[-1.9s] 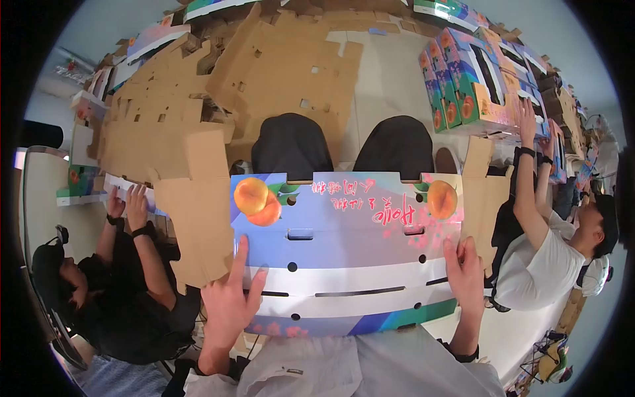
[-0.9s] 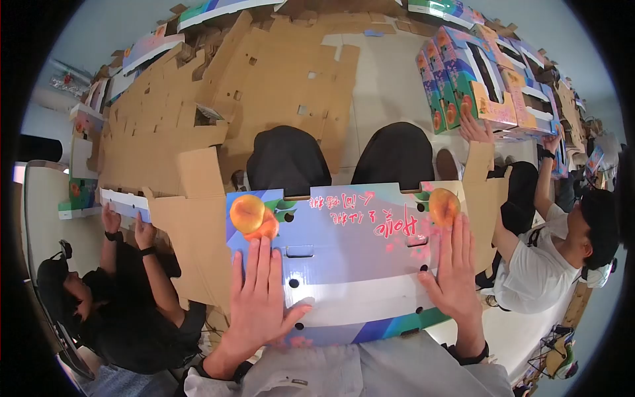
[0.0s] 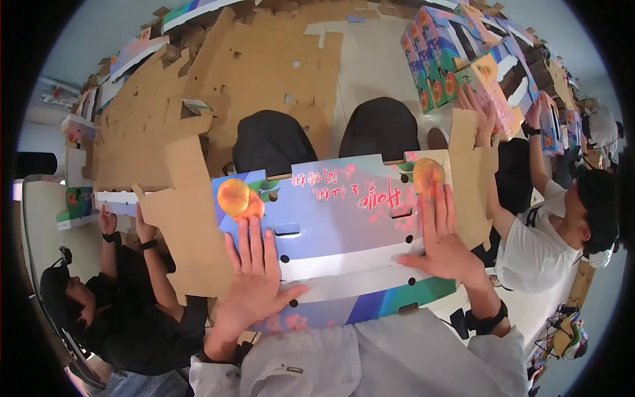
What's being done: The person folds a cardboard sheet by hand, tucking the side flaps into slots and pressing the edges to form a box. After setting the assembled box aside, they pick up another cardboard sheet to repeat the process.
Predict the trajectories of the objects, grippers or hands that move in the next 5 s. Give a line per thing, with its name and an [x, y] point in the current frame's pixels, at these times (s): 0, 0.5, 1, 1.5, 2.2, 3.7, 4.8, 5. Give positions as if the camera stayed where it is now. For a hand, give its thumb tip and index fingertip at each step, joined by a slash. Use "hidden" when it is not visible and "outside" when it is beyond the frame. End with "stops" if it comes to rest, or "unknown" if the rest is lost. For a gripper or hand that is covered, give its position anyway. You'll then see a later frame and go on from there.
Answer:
colorful peach-print cardboard box: [339, 243] [338, 242] [334, 214] [329, 208] [338, 229] [370, 227] [349, 221] [350, 222]
left hand: [304, 287]/[263, 234] [263, 285]/[234, 246] [248, 228]/[207, 194] [244, 219]/[200, 193] [272, 247]/[248, 223] [196, 137]/[214, 137] [257, 299]/[248, 285] [259, 279]/[258, 271]
right hand: [400, 259]/[427, 193] [461, 252]/[470, 222] [462, 198]/[475, 172] [467, 198]/[475, 166] [465, 212]/[478, 199] [324, 290]/[324, 246] [246, 256]/[241, 214] [248, 253]/[242, 214]

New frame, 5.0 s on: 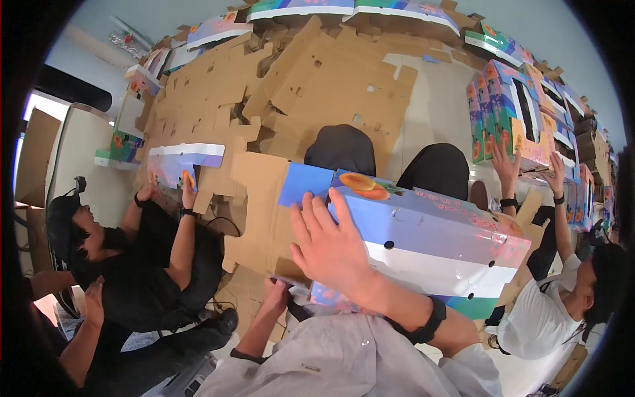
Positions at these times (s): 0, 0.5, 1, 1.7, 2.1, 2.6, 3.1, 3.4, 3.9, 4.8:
colorful peach-print cardboard box: [389, 246] [410, 247] [424, 266] [393, 263] [390, 262] [395, 256] [392, 254] [390, 255] [388, 261] [392, 256]
left hand: [286, 274]/[286, 268] [304, 292]/[286, 274] [337, 312]/[331, 271] [313, 322]/[300, 309] [346, 222]/[323, 186] [361, 250]/[365, 197] [356, 237]/[362, 188] [353, 239]/[354, 186] [357, 241]/[356, 196] [359, 244]/[369, 182]
right hand: [296, 246]/[303, 210] [321, 236]/[326, 204] [457, 262]/[479, 238] [354, 291]/[370, 228] [351, 283]/[357, 226] [416, 259]/[436, 208] [415, 244]/[433, 191] [414, 245]/[431, 193] [412, 258]/[432, 208] [415, 248]/[434, 195]

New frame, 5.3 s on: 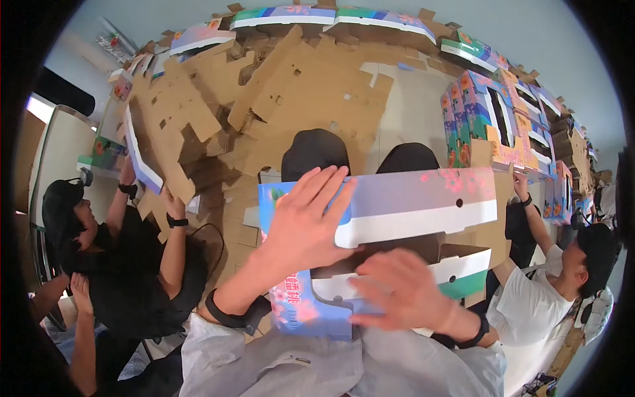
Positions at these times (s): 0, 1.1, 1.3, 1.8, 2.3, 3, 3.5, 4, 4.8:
colorful peach-print cardboard box: [377, 246] [376, 238] [375, 238] [377, 240] [375, 240] [369, 241] [364, 244] [373, 249] [346, 238]
left hand: [349, 241]/[355, 180] [335, 328]/[353, 328] [337, 323]/[353, 321] [344, 329]/[350, 315] [345, 320]/[357, 278] [351, 318]/[346, 272] [356, 318]/[333, 290] [360, 310]/[339, 286] [303, 252]/[301, 246]
right hand: [358, 318]/[353, 281] [376, 311]/[359, 276] [375, 307]/[358, 277] [358, 325]/[357, 271] [354, 318]/[353, 279] [367, 290]/[355, 247] [319, 221]/[268, 198] [326, 237]/[300, 176] [473, 184]/[488, 152]

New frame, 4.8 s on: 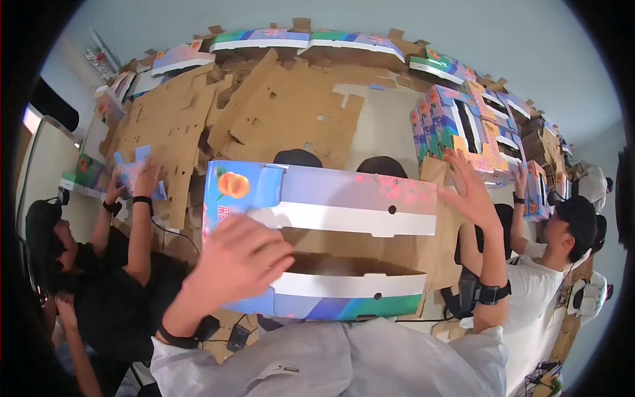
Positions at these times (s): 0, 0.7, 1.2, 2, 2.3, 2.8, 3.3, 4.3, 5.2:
colorful peach-print cardboard box: [322, 243] [329, 255] [324, 256] [332, 270] [334, 266] [326, 261] [333, 262] [323, 260] [326, 261]
left hand: [284, 258]/[282, 252] [447, 237]/[437, 189] [443, 246]/[454, 209] [442, 245]/[444, 224] [442, 241]/[450, 221] [455, 141]/[459, 149] [388, 232]/[397, 197] [386, 215]/[392, 204] [395, 235]/[411, 209]
right hand: [441, 189]/[453, 159] [425, 327]/[420, 329] [411, 326]/[403, 315] [427, 318]/[432, 309] [410, 333]/[417, 318] [400, 328]/[412, 313] [396, 279]/[407, 253] [392, 238]/[402, 202] [372, 343]/[375, 312]

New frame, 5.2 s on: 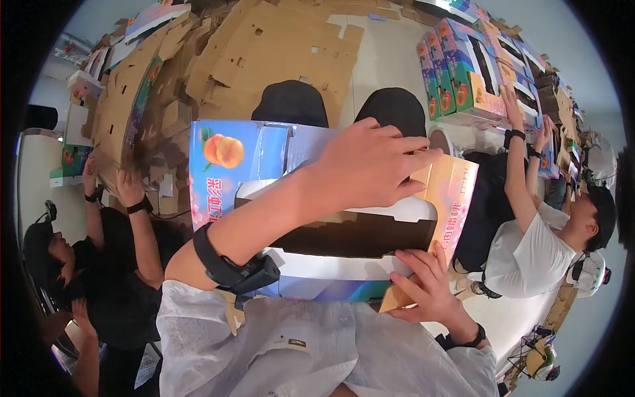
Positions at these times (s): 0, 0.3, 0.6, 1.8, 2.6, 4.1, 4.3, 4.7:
left hand: [416, 185]/[436, 154] [415, 182]/[435, 151] [418, 181]/[436, 151] [416, 174]/[435, 144] [411, 168]/[428, 140] [402, 191]/[423, 137] [395, 202]/[423, 138] [383, 176]/[418, 131]
right hand: [386, 308]/[390, 275] [391, 309]/[388, 292] [393, 308]/[389, 294] [397, 293]/[386, 261] [390, 283]/[399, 262] [377, 301]/[382, 254] [376, 299]/[384, 257] [385, 298]/[384, 255]

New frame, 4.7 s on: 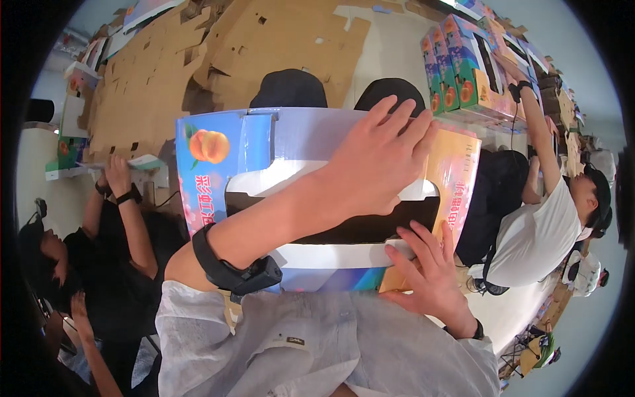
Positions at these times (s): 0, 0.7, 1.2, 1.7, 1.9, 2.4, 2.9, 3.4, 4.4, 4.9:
colorful peach-print cardboard box: [329, 201] [333, 201] [338, 199] [342, 203] [344, 205] [336, 203] [337, 213] [335, 192] [348, 47] [353, 50]
left hand: [387, 171]/[425, 126] [409, 193]/[435, 122] [413, 185]/[435, 121] [416, 209]/[444, 142] [372, 226]/[427, 86] [280, 180]/[285, 100] [286, 196]/[291, 125] [293, 267]/[321, 240] [332, 145]/[318, 63] [328, 91]/[303, 61]
right hand: [385, 295]/[386, 252] [376, 285]/[385, 235] [386, 289]/[404, 235] [383, 288]/[399, 243] [420, 262]/[450, 209] [412, 184]/[417, 117] [414, 196]/[423, 147] [381, 287]/[378, 247] [385, 147]/[417, 75] [393, 83]/[409, 77]

